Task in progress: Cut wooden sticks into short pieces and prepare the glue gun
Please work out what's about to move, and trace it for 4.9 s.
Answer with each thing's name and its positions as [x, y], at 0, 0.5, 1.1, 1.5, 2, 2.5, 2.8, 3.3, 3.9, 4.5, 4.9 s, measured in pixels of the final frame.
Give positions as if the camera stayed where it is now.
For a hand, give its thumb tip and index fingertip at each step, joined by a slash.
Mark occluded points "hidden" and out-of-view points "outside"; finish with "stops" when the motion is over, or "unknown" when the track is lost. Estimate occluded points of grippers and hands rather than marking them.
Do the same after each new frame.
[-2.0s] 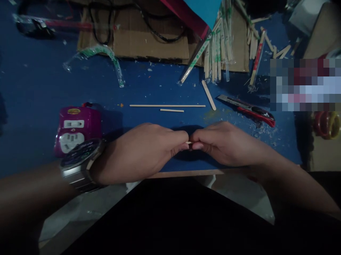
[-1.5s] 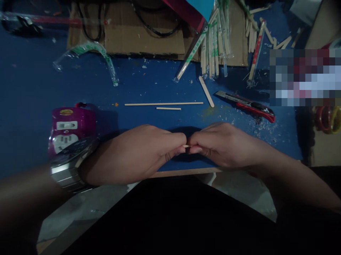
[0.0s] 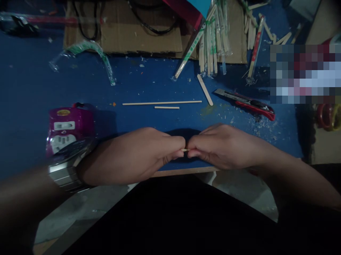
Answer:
thin wooden stick: [185, 149] [185, 145] [186, 138] [187, 134] [184, 142] [187, 145] [197, 133] [195, 106] [186, 132] [179, 136] [178, 130]
wooden stick piece: hidden hidden hidden hidden hidden hidden [179, 134] [175, 127] [173, 124] [172, 122] [176, 122]
left hand: [182, 152]/[164, 164] [180, 147]/[168, 159] [169, 139]/[169, 153] [189, 136]/[171, 148] [181, 141]/[164, 155] [187, 145]/[171, 171] [180, 130]/[173, 158] [168, 125]/[172, 125] [164, 121]/[176, 112] [158, 119]/[176, 102] [164, 121]/[179, 112]
right hand: [188, 155]/[196, 159] [187, 149]/[196, 155] [187, 145]/[188, 148] [190, 138]/[188, 141] [186, 143]/[189, 146] [189, 147]/[184, 143] [197, 137]/[190, 137] [205, 108]/[188, 107] [196, 129]/[178, 122] [189, 133]/[177, 133] [190, 129]/[181, 130]

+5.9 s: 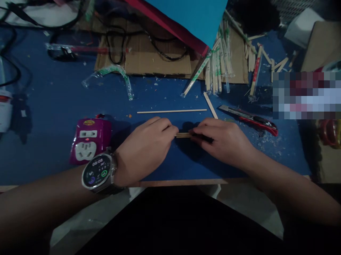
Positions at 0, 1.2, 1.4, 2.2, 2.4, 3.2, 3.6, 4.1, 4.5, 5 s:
left hand: [173, 135]/[176, 137] [174, 134]/[170, 139] [174, 134]/[170, 140] [172, 134]/[168, 143] [173, 134]/[167, 144] [173, 134]/[169, 143] [173, 134]/[168, 143] [176, 137]/[175, 137] [176, 135]/[172, 140] [177, 136]/[170, 143]

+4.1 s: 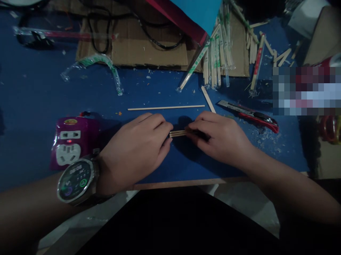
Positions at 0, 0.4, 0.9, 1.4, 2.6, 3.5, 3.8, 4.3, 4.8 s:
left hand: [172, 136]/[171, 135] [172, 135]/[167, 140] [172, 135]/[165, 143] [172, 135]/[167, 142] [171, 135]/[165, 144] [172, 135]/[167, 142] [170, 136]/[168, 141] [165, 134]/[168, 141] [167, 134]/[167, 141]

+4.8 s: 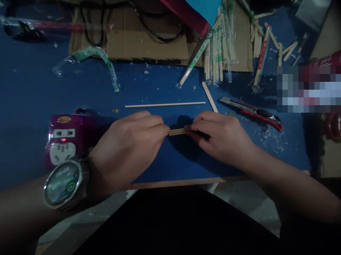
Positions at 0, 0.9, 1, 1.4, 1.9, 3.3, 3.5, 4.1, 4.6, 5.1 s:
red and black utility knife: [253, 113] [253, 113] [253, 113] [253, 113] [253, 113] [224, 152] [221, 152] [217, 154] [212, 157] [213, 155]
thin wooden stick: [179, 133] [179, 134] [181, 134] [184, 133] [185, 131] [190, 131] stops
wooden stick piece: [177, 131] [178, 132] [180, 132] [183, 131] hidden [188, 129] stops
short wooden stick: [177, 130] [177, 130] [180, 129] [183, 129] hidden [188, 127] stops
left hand: [166, 132]/[166, 140] [170, 137]/[170, 136] [172, 142]/[174, 136] [171, 138]/[179, 131] [180, 134]/[178, 137] [182, 130]/[178, 137] stops
right hand: [189, 131]/[188, 133] [189, 131]/[189, 135] [189, 130]/[189, 134] [188, 130]/[190, 135] [190, 130]/[190, 134] [225, 161]/[217, 135] [223, 161]/[212, 136] [220, 164]/[211, 136] [210, 169]/[205, 138] [212, 168]/[205, 135]

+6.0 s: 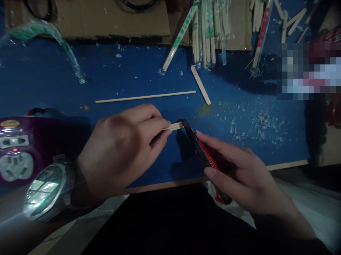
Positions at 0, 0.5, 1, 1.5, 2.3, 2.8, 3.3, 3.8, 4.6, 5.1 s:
red and black utility knife: [205, 157] [203, 158] [203, 158] [204, 157] [204, 158] [203, 158] [197, 163] [195, 163] [195, 162] [200, 163]
left hand: [169, 130]/[168, 133] [168, 130]/[169, 134] [168, 130]/[168, 134] [169, 130]/[169, 134] [166, 130]/[168, 134] [166, 129]/[167, 135] [161, 130]/[167, 139] [165, 133]/[169, 138] [158, 133]/[173, 133] [161, 134]/[171, 135]
right hand: [204, 171]/[196, 132] [204, 171]/[195, 132] [204, 172]/[195, 133] [203, 171]/[195, 133] [204, 171]/[197, 133] [204, 172]/[196, 134] [197, 175]/[191, 136] [195, 173]/[188, 137] [194, 174]/[190, 137] [201, 174]/[199, 135]

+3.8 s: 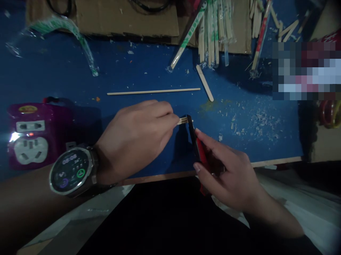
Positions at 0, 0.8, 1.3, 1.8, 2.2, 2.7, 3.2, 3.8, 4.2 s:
red and black utility knife: [199, 153] [199, 152] [203, 153] [244, 123] [219, 114] stops
left hand: [173, 124]/[174, 131] [166, 124]/[179, 125] stops
right hand: [198, 164]/[193, 129] [198, 165]/[195, 128] [204, 164]/[203, 127] [227, 135]/[217, 137] [207, 129]/[203, 132] [208, 130]/[202, 130] [208, 129]/[203, 127] [207, 131]/[202, 127] [206, 131]/[202, 128]

